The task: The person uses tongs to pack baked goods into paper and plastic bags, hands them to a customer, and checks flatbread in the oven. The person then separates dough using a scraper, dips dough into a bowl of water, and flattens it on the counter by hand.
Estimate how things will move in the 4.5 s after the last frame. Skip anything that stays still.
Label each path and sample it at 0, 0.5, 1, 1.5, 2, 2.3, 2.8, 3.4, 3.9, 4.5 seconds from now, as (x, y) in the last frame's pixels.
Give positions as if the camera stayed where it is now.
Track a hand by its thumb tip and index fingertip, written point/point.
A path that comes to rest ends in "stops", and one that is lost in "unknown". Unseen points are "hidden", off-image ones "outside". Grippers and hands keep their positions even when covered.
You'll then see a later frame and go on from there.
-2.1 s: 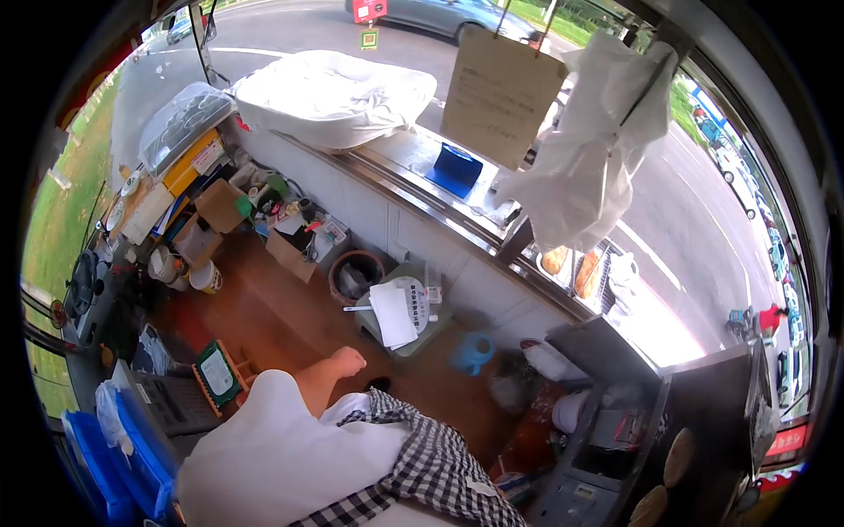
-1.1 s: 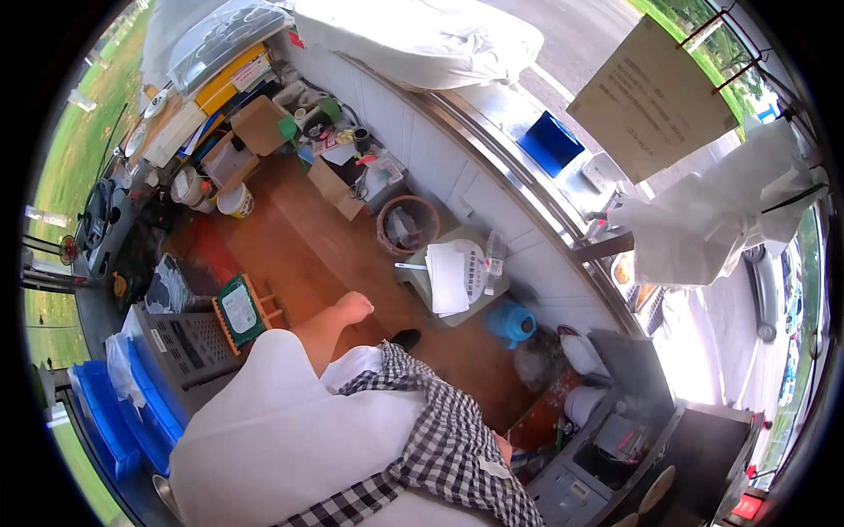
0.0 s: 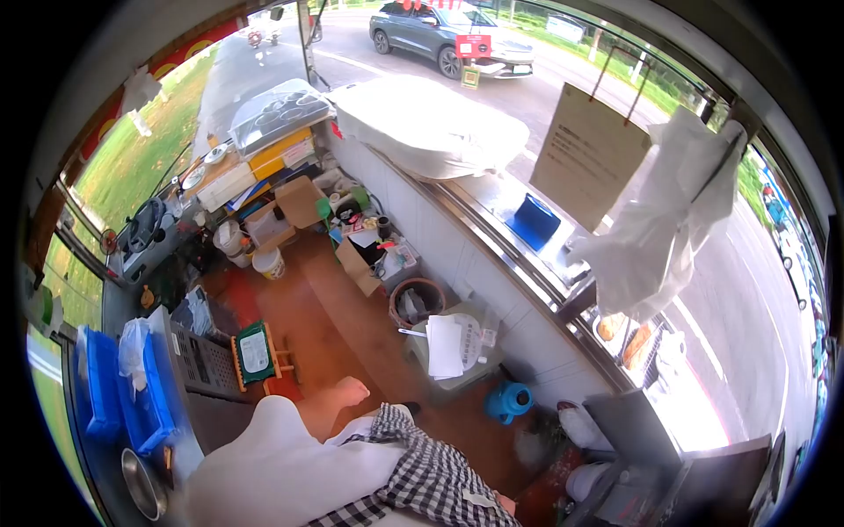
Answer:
left hand: (367, 395)/(364, 400) (386, 366)/(384, 371) (395, 358)/(394, 360) (422, 362)/(423, 364) (437, 384)/(436, 385) (431, 396)/(429, 397) (505, 383)/(501, 382) (623, 365)/(614, 371) (615, 422)/(607, 421) outside
right hand: (500, 488)/(490, 492) (491, 492)/(486, 495) (470, 499)/(467, 500) (455, 513)/(449, 514) outside outside (512, 519)/(507, 518) outside outside outside

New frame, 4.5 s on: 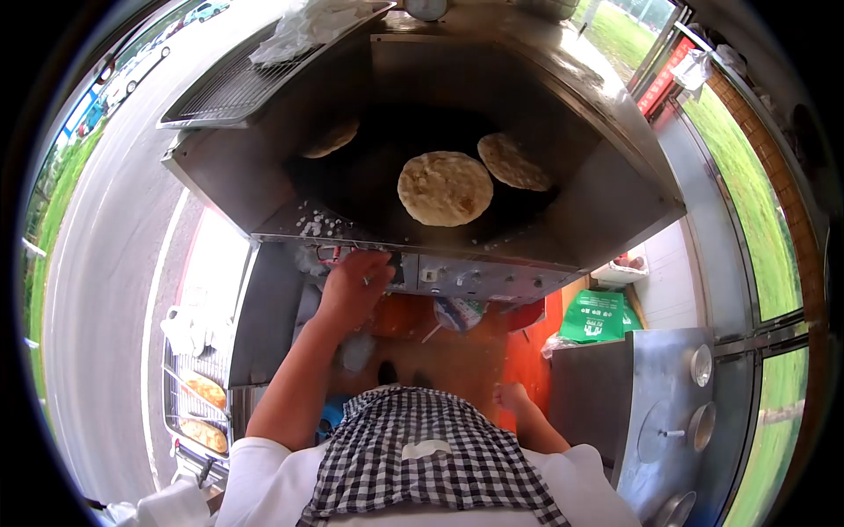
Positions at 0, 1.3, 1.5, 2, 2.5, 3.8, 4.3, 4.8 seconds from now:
round flatbread: (330, 137) (330, 137) (330, 137) (330, 137) (331, 154) (399, 174) (386, 156) (249, 80)
round flatbread: (444, 188) (480, 176) (491, 176) (496, 154) stops
left hand: (387, 274)/(382, 260) (507, 191)/(502, 167) (496, 211)/(515, 199) (456, 164)/(453, 146) (373, 148)/(359, 144) (382, 182)/(383, 181) (360, 114)/(356, 116) (182, 92)/(181, 109)
right hand: (494, 391)/(497, 393) (535, 380)/(532, 383) (529, 389)/(527, 393) (536, 367)/(533, 371) (532, 376)/(530, 381) (512, 380)/(510, 385) (502, 373)/(501, 381) (498, 357)/(498, 366)

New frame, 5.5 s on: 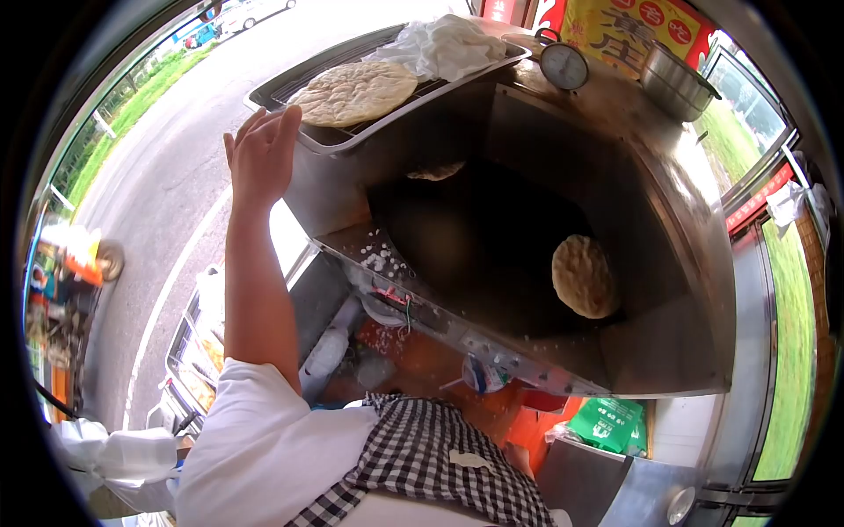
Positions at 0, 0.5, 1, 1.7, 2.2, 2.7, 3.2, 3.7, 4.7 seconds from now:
round flatbread: (437, 170) (437, 170) (437, 170) (437, 170) (437, 170) (437, 170) (437, 170) (437, 170) (428, 202)
left hand: (296, 115)/(293, 114) (432, 232)/(432, 225) (472, 252)/(464, 230) (482, 215)/(470, 193) (521, 295)/(532, 274) (529, 388)/(549, 366) (477, 447)/(491, 425) (443, 385)/(444, 357) (456, 239)/(448, 221)
right hand: (505, 441)/(501, 446) (502, 451)/(499, 456) (520, 465)/(516, 467) (508, 471)/(503, 471) (483, 493)/(478, 498) (472, 523)/outside outside (481, 526)/(479, 526) (495, 502)/(493, 507)

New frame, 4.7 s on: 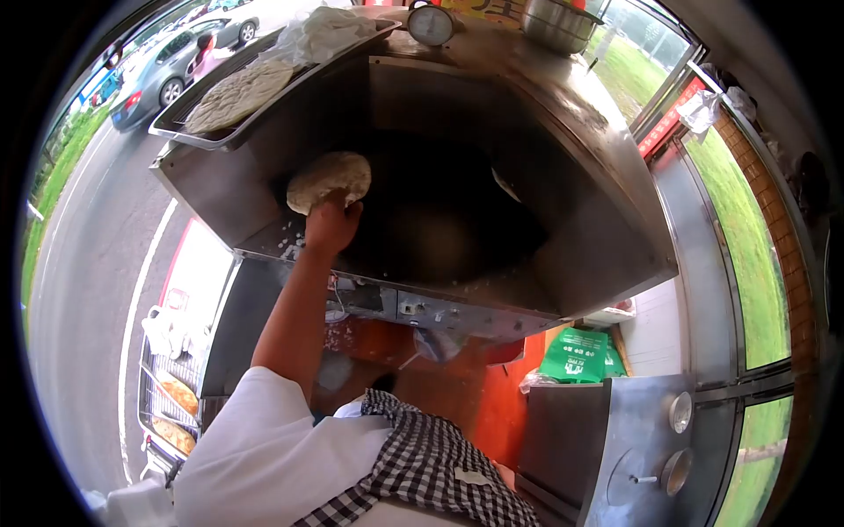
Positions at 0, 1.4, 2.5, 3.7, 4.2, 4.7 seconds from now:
round flatbread: (328, 182) (499, 214) (509, 211) stops
left hand: (356, 204)/(347, 190) (477, 228)/(484, 217) (399, 418)/(400, 400) outside outside outside/(397, 526)
right hand: (489, 461)/(489, 466) (482, 468)/(477, 470) (513, 471)/(511, 474) outside outside outside

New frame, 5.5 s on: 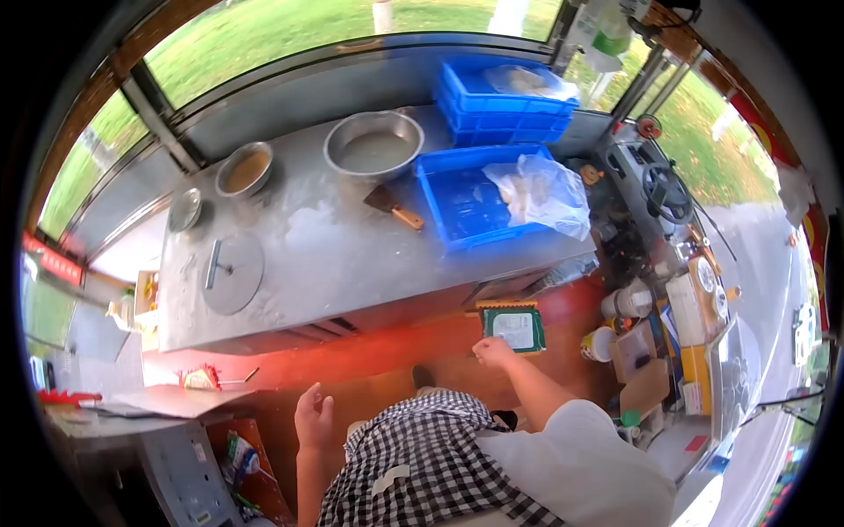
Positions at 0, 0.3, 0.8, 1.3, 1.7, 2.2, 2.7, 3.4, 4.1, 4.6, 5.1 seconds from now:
translucent plastic sheet: (542, 195) (542, 195) (542, 195) (542, 195) (552, 192) (566, 185) (581, 181) (654, 238) (669, 296) (676, 331) (673, 327)
left hand: (329, 402)/(318, 389) (337, 362)/(330, 344) (329, 293)/(328, 276) (402, 243)/(398, 225) (417, 226)/(411, 210) (453, 200)/(447, 186) (449, 195)/(444, 182) (474, 205)/(477, 190) (498, 260)/(500, 247) (592, 310)/(594, 296) (622, 269)/(622, 257)
right hand: (473, 349)/(475, 355) (486, 287)/(485, 290) (515, 228)/(520, 225) (504, 198)/(519, 178) (557, 184)/(557, 185) (592, 171)/(593, 177) (600, 174)/(594, 177) (673, 225)/(665, 224) (693, 292)/(684, 286) (694, 327)/(687, 326) (690, 320)/(683, 321)

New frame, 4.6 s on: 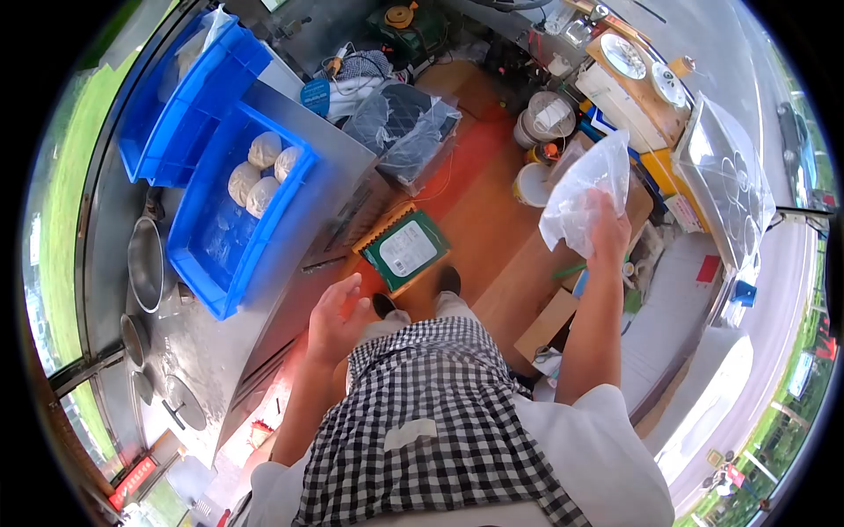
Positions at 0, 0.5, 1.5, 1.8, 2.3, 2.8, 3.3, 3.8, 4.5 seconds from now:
translucent plastic sheet: (587, 194) (581, 178) (454, 78) (434, 76) (421, 89) (436, 59) outside (181, 26) (116, 149)
left hand: (361, 303)/(356, 278) (383, 202)/(377, 180) (370, 136)/(361, 127) (370, 146)/(360, 143) (367, 144)/(361, 144) (368, 139)/(363, 139) (366, 120)/(354, 115) (344, 248)/(330, 241) (469, 335)/(465, 342)
right hand: (607, 193)/(596, 189) (600, 176)/(590, 174) (453, 71)/(455, 75) (426, 84)/(430, 82) (418, 95)/(425, 96) (443, 60)/(446, 62) outside (203, 43)/(198, 43) (110, 127)/(125, 102)

